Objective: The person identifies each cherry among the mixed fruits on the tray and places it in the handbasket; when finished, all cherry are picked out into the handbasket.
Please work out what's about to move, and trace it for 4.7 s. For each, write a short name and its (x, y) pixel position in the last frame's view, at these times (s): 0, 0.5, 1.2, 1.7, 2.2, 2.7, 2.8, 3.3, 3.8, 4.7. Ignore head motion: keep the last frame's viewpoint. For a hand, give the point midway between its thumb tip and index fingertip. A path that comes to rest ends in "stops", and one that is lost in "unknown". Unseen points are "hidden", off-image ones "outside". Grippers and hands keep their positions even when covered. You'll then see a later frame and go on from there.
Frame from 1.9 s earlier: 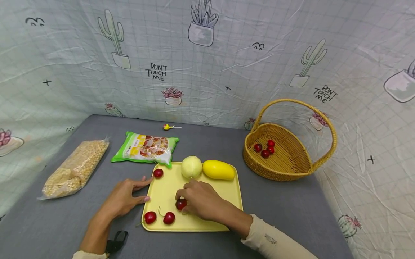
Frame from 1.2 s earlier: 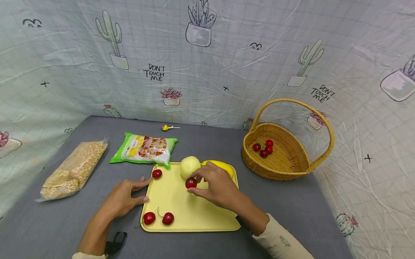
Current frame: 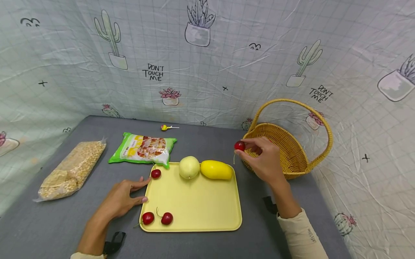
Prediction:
red cherry: (239, 146) (262, 140) (274, 140) (275, 142) (276, 146) stops
right hand: (238, 148) (260, 140) (272, 138) (274, 140) (274, 146) (274, 146) (274, 145) (276, 135) (263, 132) (217, 160)

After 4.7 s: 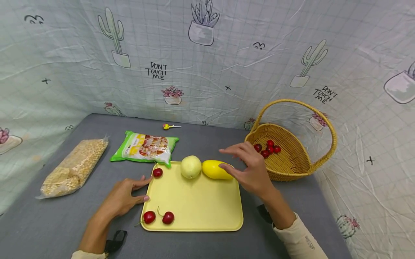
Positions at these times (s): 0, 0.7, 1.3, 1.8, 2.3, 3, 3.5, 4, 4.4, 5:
red cherry: (169, 217) (169, 217) (169, 217) (167, 218) (172, 204) (191, 173) (220, 149) (243, 140) (258, 138) (272, 144)
right hand: (219, 160) (182, 197) (165, 221) (165, 222) (170, 209) (189, 177) (217, 152) (241, 141) (256, 139) (271, 144)

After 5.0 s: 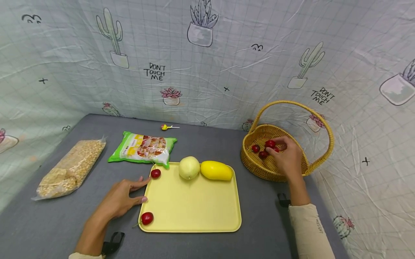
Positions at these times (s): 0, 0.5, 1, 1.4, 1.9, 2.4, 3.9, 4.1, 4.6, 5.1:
red cherry: (270, 145) (271, 152) (269, 153) (269, 153) hidden hidden (269, 154) stops
right hand: (269, 145) (270, 153) (268, 155) (267, 155) (265, 148) (238, 153) (154, 222) (150, 225) stops

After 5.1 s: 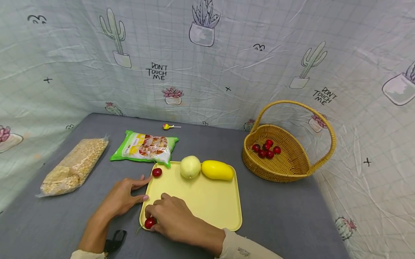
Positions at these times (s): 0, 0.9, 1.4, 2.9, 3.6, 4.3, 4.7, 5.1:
red cherry: (150, 223) (176, 187) (199, 163) (254, 142) (275, 145) (279, 152) stops
right hand: (149, 225) (172, 190) (195, 166) (252, 142) (273, 144) (278, 152) stops

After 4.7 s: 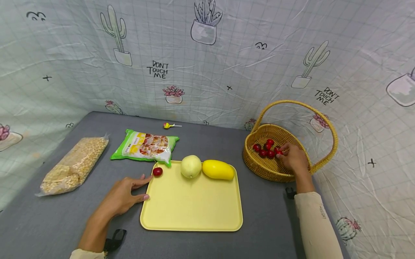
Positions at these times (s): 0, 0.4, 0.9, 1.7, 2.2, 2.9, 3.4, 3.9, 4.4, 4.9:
red cherry: (158, 172) (158, 172) (158, 172) (158, 172) (158, 172) (158, 172) (158, 172) (157, 172) (157, 173) (164, 166)
right hand: (279, 153) (279, 151) (273, 142) (229, 150) (201, 161) (166, 172) (158, 172) (155, 173) (155, 172) (162, 168)

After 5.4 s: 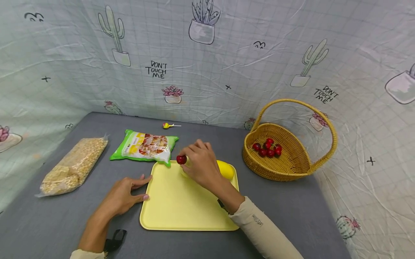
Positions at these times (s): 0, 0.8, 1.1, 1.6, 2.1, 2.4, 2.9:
red cherry: (182, 159) (213, 148) (226, 145) (247, 145) (266, 148) (273, 151) (278, 154)
right hand: (179, 162) (210, 150) (224, 147) (246, 146) (265, 149) (271, 151) (276, 156)

